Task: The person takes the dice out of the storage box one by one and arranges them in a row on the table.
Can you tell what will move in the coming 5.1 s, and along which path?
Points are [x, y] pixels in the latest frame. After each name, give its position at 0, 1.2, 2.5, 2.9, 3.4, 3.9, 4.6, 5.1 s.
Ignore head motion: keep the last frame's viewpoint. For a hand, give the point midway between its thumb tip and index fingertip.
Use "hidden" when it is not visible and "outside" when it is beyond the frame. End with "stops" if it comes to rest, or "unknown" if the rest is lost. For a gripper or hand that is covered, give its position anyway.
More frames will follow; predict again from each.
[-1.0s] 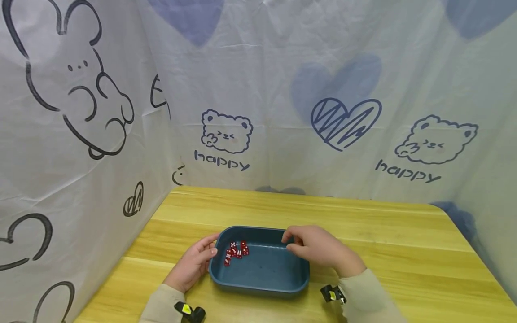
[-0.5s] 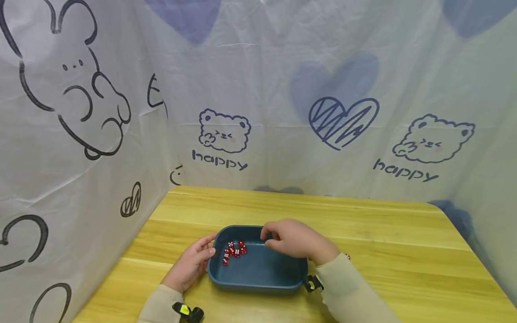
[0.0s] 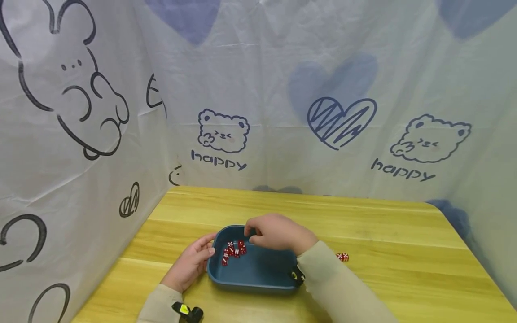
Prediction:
red die with white dots: [242, 244] [243, 247] [244, 248] [246, 244] [252, 241] [265, 238] [298, 233] [336, 241]
right hand: [247, 235] [245, 244] [244, 245] [247, 240] [252, 238] [264, 235] [296, 231] [330, 238]

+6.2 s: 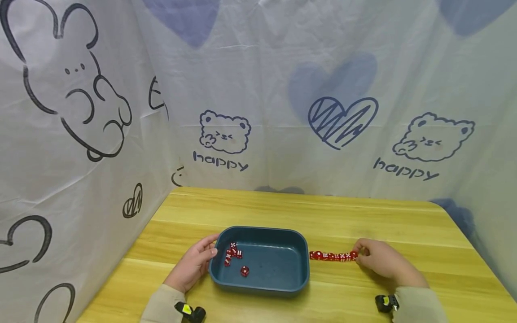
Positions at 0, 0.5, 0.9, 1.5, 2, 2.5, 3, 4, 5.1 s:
red die with white dots: [245, 271] [245, 271] [245, 271] [245, 271] [245, 271] [245, 271] [245, 271] [248, 277] [262, 258]
right hand: [348, 252] [346, 250] [335, 245] [303, 248] [283, 249] [255, 252] [243, 262] [247, 274] [259, 252]

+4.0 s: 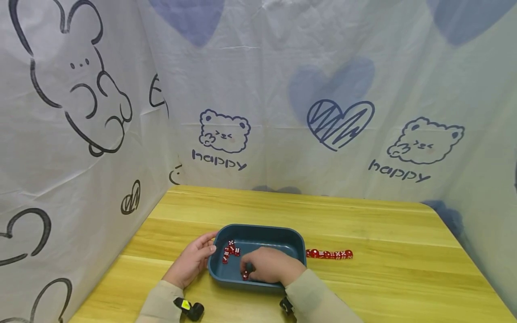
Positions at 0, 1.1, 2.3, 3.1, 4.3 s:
red die with white dots: [246, 275] [260, 256] [293, 242] [324, 234] [355, 248]
right hand: [244, 271] [257, 250] [290, 239] [319, 231] [348, 244]

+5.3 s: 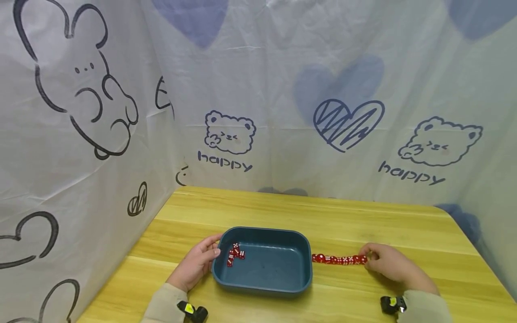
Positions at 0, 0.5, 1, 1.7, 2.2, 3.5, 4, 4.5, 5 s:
right hand: [355, 256] [349, 246] [332, 238] [307, 242] [287, 242] [240, 244] [241, 248] [241, 256] [240, 258]

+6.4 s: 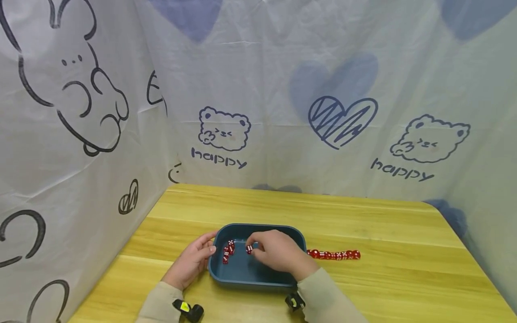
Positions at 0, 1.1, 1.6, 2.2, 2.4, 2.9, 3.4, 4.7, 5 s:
red die with white dots: [250, 249] [277, 241] [298, 239] [339, 241] [350, 244] [364, 249] [364, 253] stops
right hand: [249, 244] [274, 237] [295, 235] [332, 237] [342, 239] [355, 245] [354, 248] [352, 247] [351, 246]

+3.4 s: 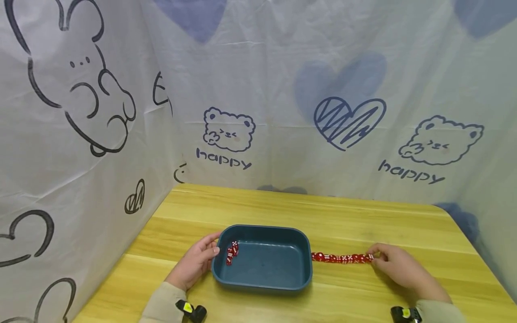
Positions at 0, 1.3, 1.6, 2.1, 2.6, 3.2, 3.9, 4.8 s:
right hand: [361, 252] [358, 251] [357, 250] [344, 243] [327, 241] [306, 238] [267, 245] [238, 252]

